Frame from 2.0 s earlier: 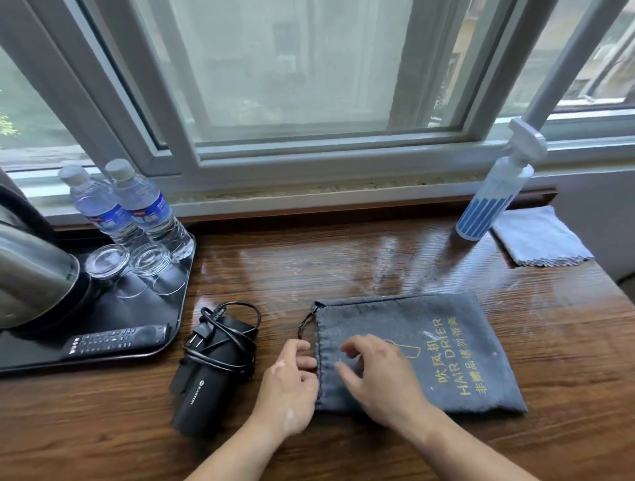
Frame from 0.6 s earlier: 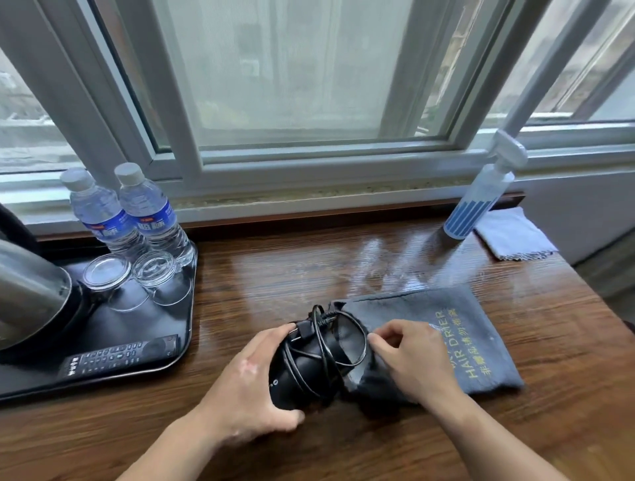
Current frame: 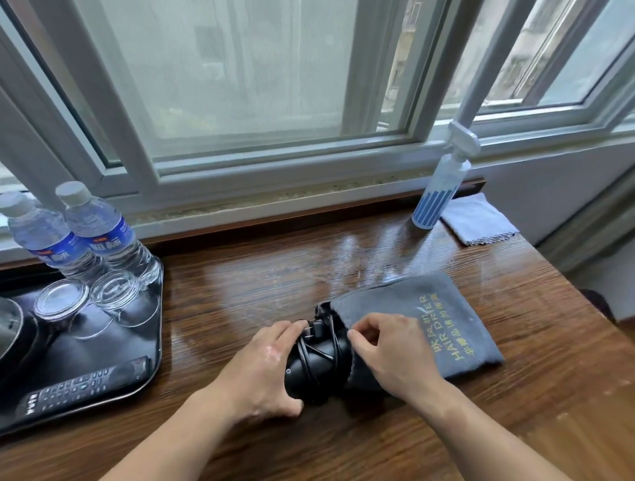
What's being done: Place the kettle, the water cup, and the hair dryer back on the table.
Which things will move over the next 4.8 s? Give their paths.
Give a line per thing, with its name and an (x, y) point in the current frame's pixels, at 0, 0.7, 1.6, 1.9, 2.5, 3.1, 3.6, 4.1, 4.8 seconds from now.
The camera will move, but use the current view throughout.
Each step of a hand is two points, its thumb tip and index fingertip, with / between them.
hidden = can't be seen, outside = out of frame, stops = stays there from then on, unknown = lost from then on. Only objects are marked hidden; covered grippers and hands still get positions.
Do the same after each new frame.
black hair dryer with wrapped cord: (317, 359) (327, 352) (329, 353) (342, 343) (349, 338) hidden hidden hidden hidden
gray drawstring hair dryer bag: (417, 327) (397, 309) (404, 284) (399, 288) (398, 284) (380, 279) (345, 272) (345, 277) (342, 276)
left hand: (305, 402)/(305, 316) (341, 378)/(306, 297) (364, 374)/(325, 322) (329, 361)/(317, 302) (321, 343)/(337, 302) (345, 327)/(332, 305) (320, 334)/(308, 322) (304, 353)/(300, 345) (290, 346)/(292, 332)
right hand: (348, 329)/(353, 337) (333, 329)/(336, 331) (331, 337)/(332, 337) (357, 349)/(365, 336) (348, 365)/(401, 308) (372, 338)/(390, 316) (384, 341)/(382, 306) (384, 355)/(391, 325) (396, 345)/(394, 327)

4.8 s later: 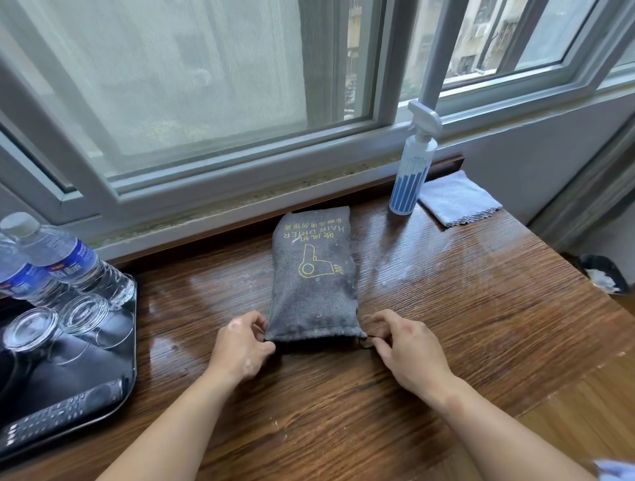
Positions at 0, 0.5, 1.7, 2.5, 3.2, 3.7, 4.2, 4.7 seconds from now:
gray drawstring hair dryer bag: (315, 275) (312, 276) (313, 275) (308, 279) (303, 283) stops
left hand: (265, 351)/(266, 338) (248, 359)/(251, 355) (268, 336)/(276, 327) (270, 357)/(259, 353) (215, 381)/(216, 387) (183, 380)/(187, 367) (291, 366)/(284, 360) (281, 356)/(279, 358)
right hand: (373, 339)/(371, 321) (389, 328)/(383, 321) (376, 331)/(374, 328) (382, 336)/(380, 334) (393, 329)/(391, 328) (431, 323)/(426, 311) (335, 355)/(342, 348) (341, 345)/(345, 345)

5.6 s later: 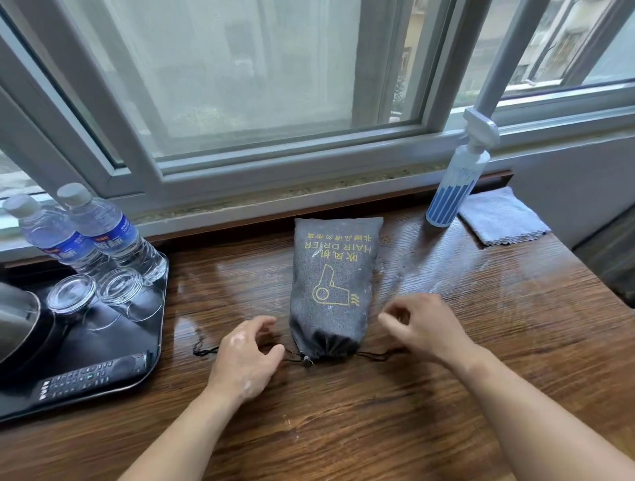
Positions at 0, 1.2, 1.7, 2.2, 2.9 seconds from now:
gray drawstring hair dryer bag: (333, 286) (331, 293) (334, 300) (245, 320) (211, 304)
left hand: (283, 346)/(279, 329) (260, 283)/(274, 263) (307, 313)/(280, 298) (214, 324)/(210, 285) (181, 360)/(162, 320)
right hand: (380, 315)/(384, 318) (333, 325)/(346, 316) (334, 270)/(325, 253) (254, 292)/(261, 264) (261, 327)/(263, 295)

